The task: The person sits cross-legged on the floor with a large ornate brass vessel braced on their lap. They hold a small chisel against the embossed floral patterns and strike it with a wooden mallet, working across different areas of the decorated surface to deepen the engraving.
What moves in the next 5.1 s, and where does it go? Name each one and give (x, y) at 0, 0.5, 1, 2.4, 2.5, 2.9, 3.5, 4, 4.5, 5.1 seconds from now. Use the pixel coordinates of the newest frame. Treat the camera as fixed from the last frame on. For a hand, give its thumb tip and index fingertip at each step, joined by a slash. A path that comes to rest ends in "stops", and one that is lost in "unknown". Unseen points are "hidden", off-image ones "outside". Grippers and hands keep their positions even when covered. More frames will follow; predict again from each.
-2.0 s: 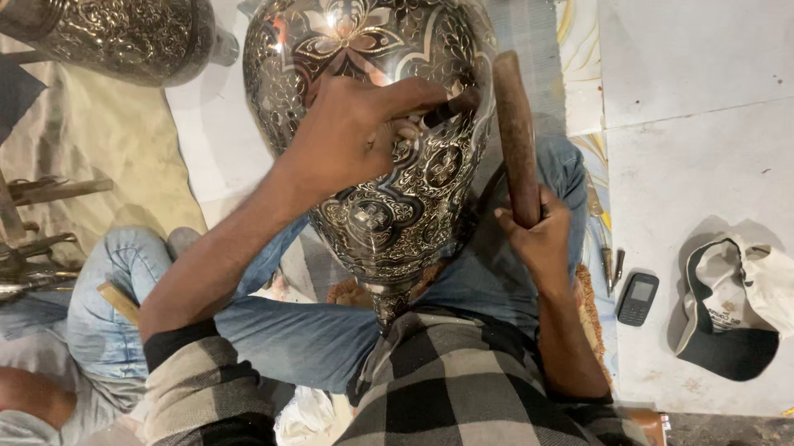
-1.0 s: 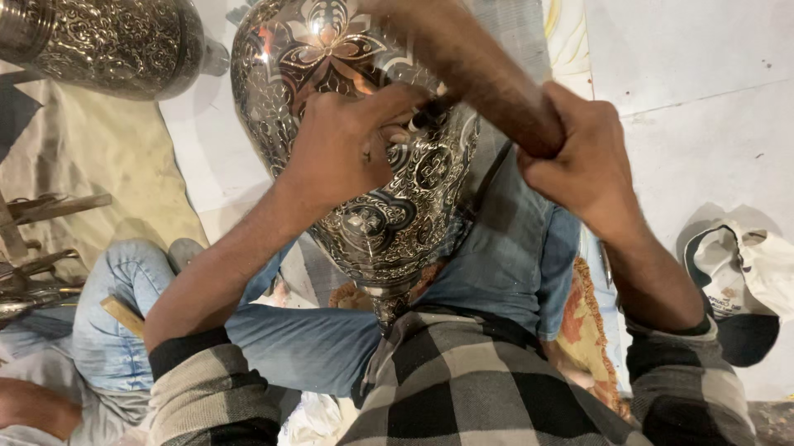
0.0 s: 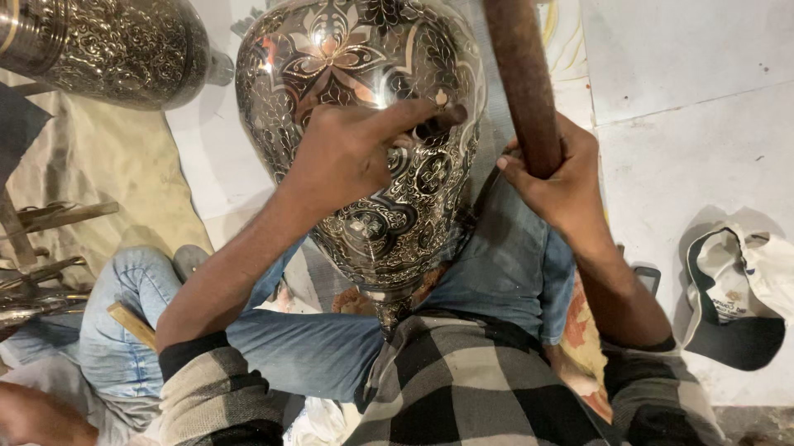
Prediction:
small dark chisel: (437, 123) (436, 118) (438, 116) (440, 122) (429, 118) (351, 120) (356, 127) (374, 125) (363, 126) (355, 138)
wooden stick mallet: (524, 81) (567, 76) (505, 74) (521, 81) (495, 91) (554, 166) (434, 75) (381, 75) (416, 47) (324, 98)
left hand: (379, 130)/(424, 102) (378, 135)/(431, 99) (380, 128)/(435, 93) (378, 135)/(434, 102) (386, 141)/(431, 97) (366, 144)/(346, 115) (353, 148)/(339, 113) (363, 132)/(365, 125) (354, 139)/(353, 115) (349, 149)/(335, 116)
right hand: (503, 161)/(514, 138) (527, 142)/(541, 139) (521, 152)/(535, 139) (522, 163)/(536, 155) (532, 185)/(543, 171) (509, 235)/(521, 193) (507, 161)/(521, 105) (537, 132)/(528, 78) (492, 126)/(488, 63) (493, 133)/(477, 75)

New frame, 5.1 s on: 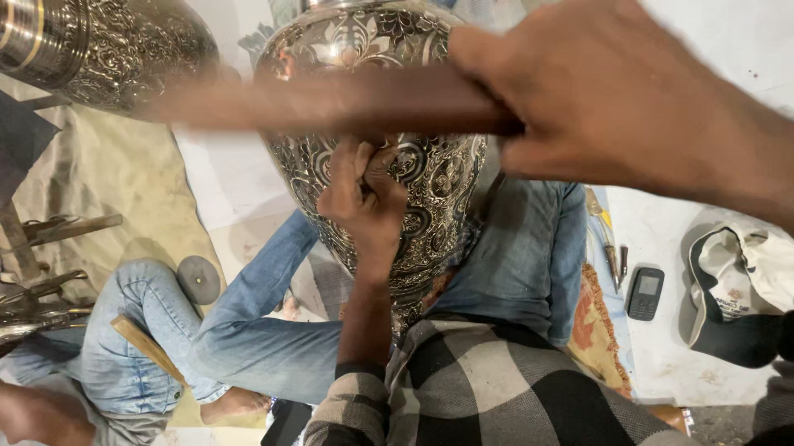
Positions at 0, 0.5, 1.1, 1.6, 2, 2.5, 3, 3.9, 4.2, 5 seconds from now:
small dark chisel: (376, 141) (379, 140) (376, 138) (373, 128) (376, 127) (301, 118) (263, 27) (282, 36) (283, 41) (264, 264)
wooden stick mallet: (354, 102) (341, 97) (322, 96) (278, 48) (265, 56) (462, 50) (535, 161) (540, 170) (525, 180) (488, 192)
left hand: (369, 153)/(359, 120) (366, 155)/(367, 126) (366, 154)/(351, 123) (371, 160)/(361, 121) (367, 147)/(363, 121) (339, 127)/(324, 109) (296, 51)/(258, 15) (299, 44)/(274, 6) (300, 53)/(280, 17) (277, 243)/(269, 237)
right hand: (513, 132)/(499, 78) (484, 118)/(468, 70) (480, 118)/(467, 67) (467, 112)/(452, 58) (471, 107)/(452, 55) (482, 121)/(487, 78) (498, 201)/(506, 185) (519, 207)/(504, 183) (498, 215)/(488, 186) (474, 208)/(465, 198)

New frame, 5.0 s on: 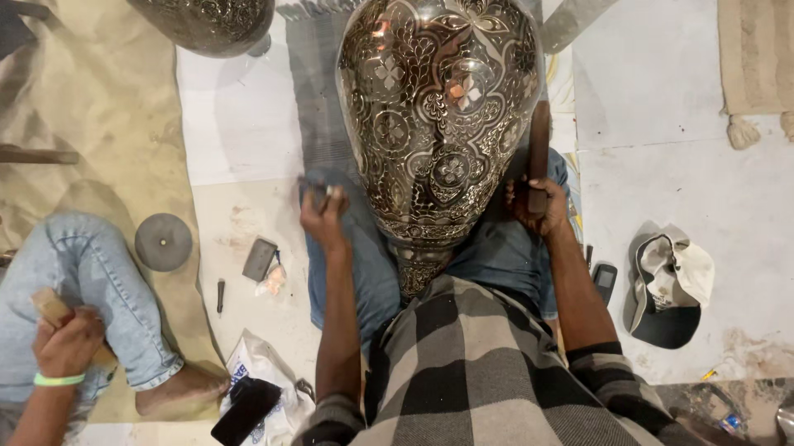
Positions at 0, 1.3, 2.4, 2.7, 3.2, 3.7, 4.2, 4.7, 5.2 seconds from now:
small dark chisel: (316, 195) (470, 59) (471, 63) (474, 56) (473, 58) (477, 56) (478, 58) (485, 65) (488, 60)
wooden stick mallet: (538, 155) (549, 103) (506, 24) (551, 14) (516, 23) (526, 10) (589, 14) (512, 27) (540, 19)
left hand: (338, 175)/(325, 170) (449, 75)/(467, 39) (447, 72)/(472, 40) (444, 75)/(472, 36) (453, 68)/(476, 45) (447, 74)/(479, 42) (447, 69)/(476, 51) (457, 72)/(484, 54) (456, 72)/(488, 49)
right hand: (526, 166)/(513, 161) (529, 176)/(544, 161) (602, 92)/(610, 48) (593, 76)/(594, 23) (594, 90)/(602, 49) (596, 85)/(608, 47) (591, 73)/(597, 48) (595, 105)/(606, 79) (591, 97)/(599, 72)

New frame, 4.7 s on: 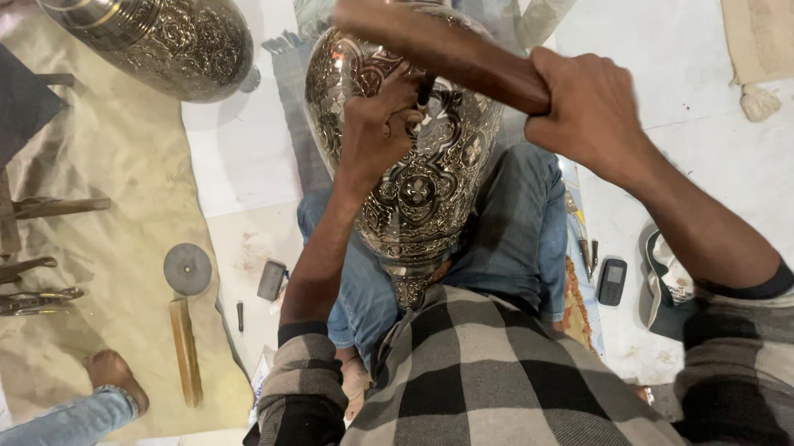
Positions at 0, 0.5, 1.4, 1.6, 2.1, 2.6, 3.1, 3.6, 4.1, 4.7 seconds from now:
small dark chisel: (424, 93) (429, 86) (421, 78) (419, 78) (416, 67) (421, 62) (410, 59) (411, 63) (411, 61) (415, 55)
wooden stick mallet: (447, 52) (468, 43) (514, 24) (528, 22) (498, 41) (522, 14) (469, 17) (530, 12) (498, 4) (458, 2)
left hand: (400, 103)/(421, 83) (403, 100)/(425, 77) (395, 103)/(413, 62) (400, 105)/(415, 64) (404, 80)/(415, 53) (398, 80)/(416, 50) (407, 79)/(417, 63) (399, 76)/(406, 54) (398, 76)/(410, 52) (396, 79)/(412, 47)
right hand: (542, 116)/(548, 90) (531, 112)/(536, 87) (524, 82)/(515, 40) (536, 88)/(532, 58) (506, 112)/(517, 87) (539, 51)/(560, 27) (528, 73)/(533, 36) (508, 49)/(504, 27) (519, 50)/(531, 13) unknown

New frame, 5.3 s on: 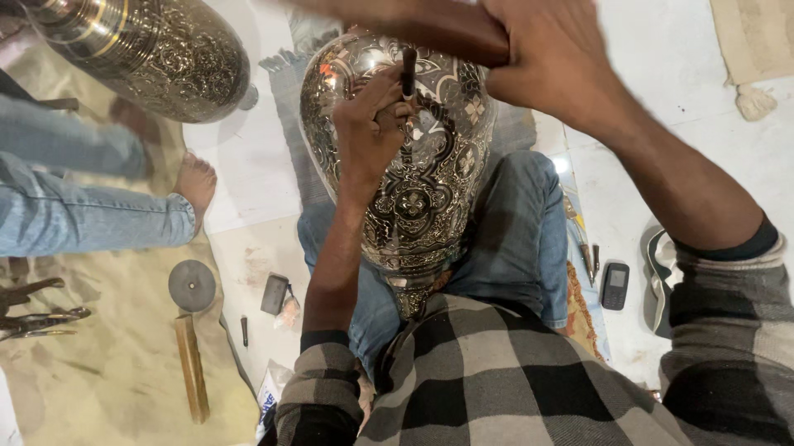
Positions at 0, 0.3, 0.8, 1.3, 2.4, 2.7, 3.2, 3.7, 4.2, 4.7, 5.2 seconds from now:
small dark chisel: (408, 77) (409, 78) (409, 83) (347, 70) (445, 131) (448, 132) (448, 135) (448, 137) (449, 141) stops
wooden stick mallet: (409, 22) (455, 20) (389, 37) (504, 68) (553, 178) (569, 175) (509, 165) (521, 160) (517, 162) (528, 166) (509, 170)
left hand: (387, 101)/(405, 68) (396, 103)/(405, 68) (388, 101)/(407, 66) (374, 96)/(366, 67) (415, 120)/(456, 123) (415, 118)/(453, 122) (418, 121)/(451, 124) (417, 121)/(453, 131) (419, 126)/(449, 135) (417, 128)/(441, 138) (424, 127)/(448, 140)
right hand: (501, 78)/(502, 40) (501, 72)/(504, 34) (505, 70)/(498, 30) (480, 146)/(493, 121) (491, 207)/(504, 201) (503, 195)/(511, 195) (508, 190)/(514, 188) (514, 190)/(521, 194) (509, 184)/(518, 188) (507, 192)/(522, 182) (500, 179)/(510, 183)

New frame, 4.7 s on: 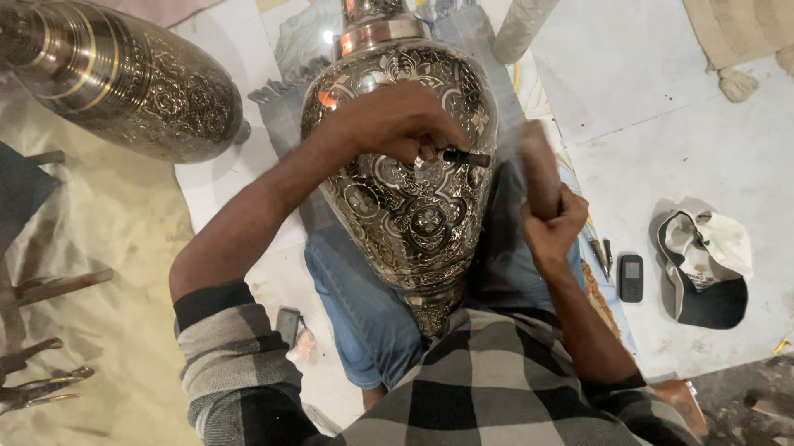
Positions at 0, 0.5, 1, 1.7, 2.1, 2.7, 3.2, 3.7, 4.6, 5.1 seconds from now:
small dark chisel: (462, 157) (462, 161) (463, 162) (467, 157) (462, 151) (472, 149) (472, 155) (476, 136) (474, 140) (475, 143)
wooden stick mallet: (540, 171) (523, 177) (525, 178) (613, 204) (499, 182) (524, 173) (520, 183) (501, 177) (594, 167) (594, 177)
left hand: (427, 146)/(454, 153) (434, 143)/(460, 154) (436, 146)/(455, 158) (428, 144)/(467, 147) (435, 142)/(474, 142) (437, 132)/(478, 138) (437, 139)/(478, 144) (437, 132)/(481, 126) (434, 134)/(481, 131) (435, 133)/(488, 131)
right hand: (522, 198)/(536, 188) (514, 187)/(527, 189) (519, 186)/(529, 188) (526, 186)/(535, 186) (511, 214)/(520, 205) (504, 209)/(517, 201) (510, 205)/(518, 204) (501, 211)/(515, 202) (522, 183)/(537, 182) (521, 186)/(530, 187)

